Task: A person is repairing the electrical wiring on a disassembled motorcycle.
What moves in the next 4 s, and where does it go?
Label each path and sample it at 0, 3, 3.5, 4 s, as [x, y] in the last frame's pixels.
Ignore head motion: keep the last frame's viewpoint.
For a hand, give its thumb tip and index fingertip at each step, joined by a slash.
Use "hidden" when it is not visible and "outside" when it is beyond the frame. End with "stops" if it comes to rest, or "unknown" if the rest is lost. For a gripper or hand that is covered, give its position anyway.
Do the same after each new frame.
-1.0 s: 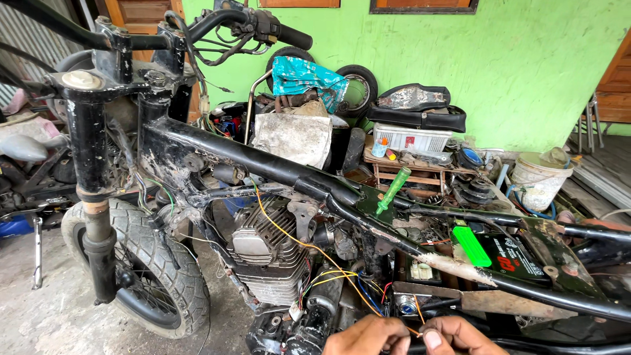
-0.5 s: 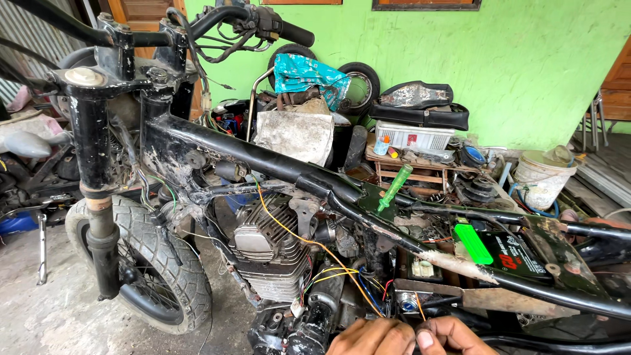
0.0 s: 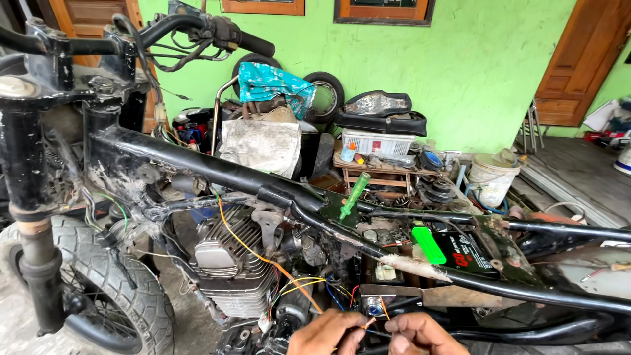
long orange wire: [273, 263] [275, 244] [283, 236] [283, 236]
left hand: [363, 326]/[366, 322] [350, 312]/[343, 324] [347, 313]/[344, 290] [353, 320]/[349, 311]

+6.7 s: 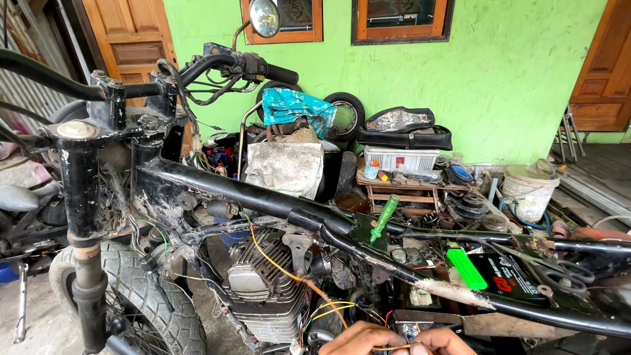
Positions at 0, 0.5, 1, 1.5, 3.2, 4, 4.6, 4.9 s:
long orange wire: [308, 282] [312, 275] [312, 278] [308, 288] [322, 253] [317, 276] [317, 275] [327, 266]
left hand: [408, 345]/[410, 344] [402, 353]/outside outside/[402, 329] outside/[399, 325] outside/[398, 339] outside/[381, 339] outside outside

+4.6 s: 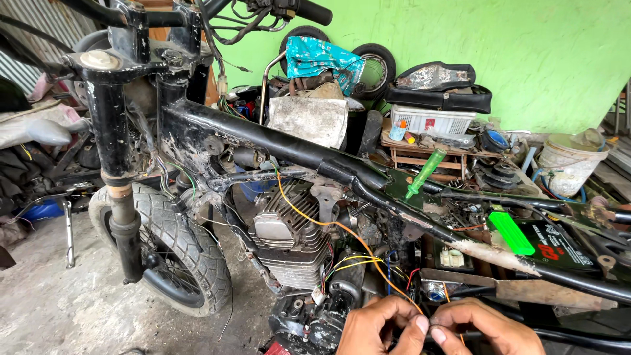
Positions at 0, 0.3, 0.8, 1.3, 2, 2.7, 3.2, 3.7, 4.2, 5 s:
long orange wire: [345, 228] [356, 219] [386, 214] [384, 213] [387, 214] [376, 211] [386, 215] stops
small plastic connector with wires: hidden [423, 354] outside outside outside stops
left hand: [425, 322]/[422, 326] [426, 319]/[421, 331] [423, 328]/[420, 328] [409, 315]/[410, 319] [412, 318]/[413, 319] [415, 321]/[414, 325] stops
right hand: [433, 326]/[434, 329] [438, 333]/[435, 318] [428, 333]/[434, 337] [440, 329]/[425, 330] [425, 328]/[427, 328] [432, 328]/[434, 340] [431, 328]/[421, 333] [425, 330]/[424, 332] stops

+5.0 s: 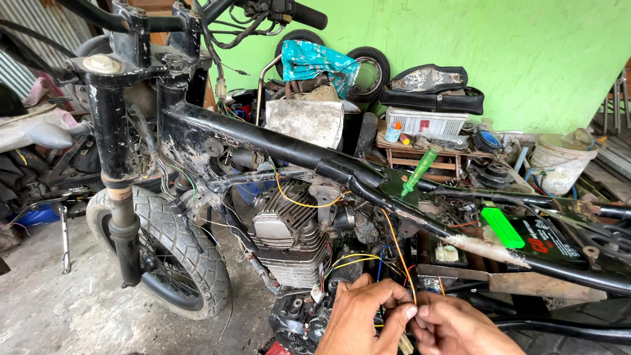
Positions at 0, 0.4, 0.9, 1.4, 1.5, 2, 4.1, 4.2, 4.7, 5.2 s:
long orange wire: [383, 210] [368, 202] [369, 201] [354, 215] [353, 216] [357, 217] [367, 201] [365, 207] [365, 213] [365, 201]
black-handled scissors: [592, 229] [592, 229] [592, 229] [592, 229] [592, 229] [606, 232] [544, 319] [617, 263] [597, 231] [593, 226]
small plastic connector with wires: [405, 344] [403, 342] [408, 344] [404, 348] [402, 348] [397, 349] [418, 347] [418, 352] hidden hidden
left hand: [410, 309]/[408, 309] [402, 304]/[403, 305] [404, 305]/[408, 304] [412, 311]/[404, 327] [411, 310]/[406, 324] [413, 313]/[410, 324] [416, 306]/[411, 315] [414, 310]/[408, 319] [418, 327]/[414, 332] [414, 319]/[412, 323]
right hand: [420, 311]/[423, 321] [417, 313]/[419, 311] [417, 310]/[420, 319] [415, 321]/[414, 316] [415, 322]/[415, 313] [620, 236]/[624, 233] [521, 343]/[512, 335] [605, 299]/[586, 281] [610, 239]/outside [510, 294]/[501, 293]

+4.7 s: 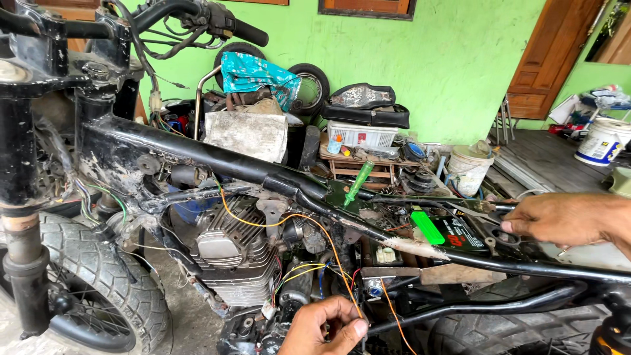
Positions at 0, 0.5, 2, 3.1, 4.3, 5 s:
long orange wire: [314, 221] [313, 210] [315, 198] [317, 200] [318, 207] [323, 206]
left hand: [366, 323]/[362, 329] [362, 316]/[360, 320] [359, 322]/[357, 324] [365, 331]/[363, 327] [370, 319]/[373, 321] [374, 321]/[373, 321]
right hand: [504, 229]/[523, 226] [438, 282]/[431, 282] [365, 325]/[370, 328] [368, 332]/[367, 340] [381, 322]/[376, 329] [386, 325]/[385, 323]

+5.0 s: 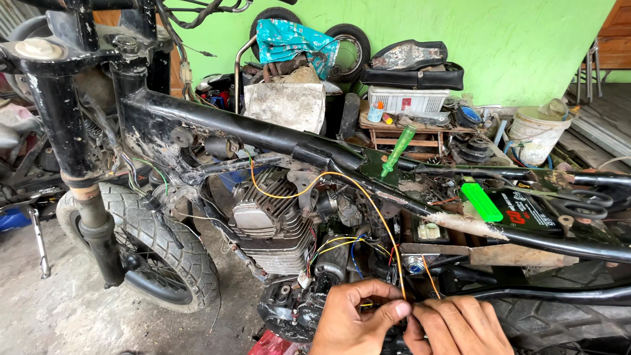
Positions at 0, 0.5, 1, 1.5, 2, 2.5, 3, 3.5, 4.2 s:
long orange wire: [350, 179] [349, 178] [354, 166] [347, 166] [346, 170] [326, 194] [312, 208] [318, 213] [313, 220]
small plastic connector with wires: hidden hidden [421, 308] [411, 315] [403, 320] [380, 320] [354, 319] [323, 318] [330, 317]
left hand: [404, 303]/[404, 303] [409, 299]/[407, 302] [407, 289]/[410, 278] [402, 294]/[402, 294] [396, 296]/[400, 299] [356, 307]/[354, 299] [338, 307]/[332, 299] [345, 309]/[342, 301] [354, 306]/[353, 298]
right hand: [418, 309]/[417, 307] [415, 307]/[414, 310] [415, 322]/[413, 307] [407, 324]/[405, 308] [404, 332]/[404, 314] [367, 312]/[361, 294] [358, 300]/[358, 296] [362, 300]/[362, 299] [368, 302]/[370, 298]

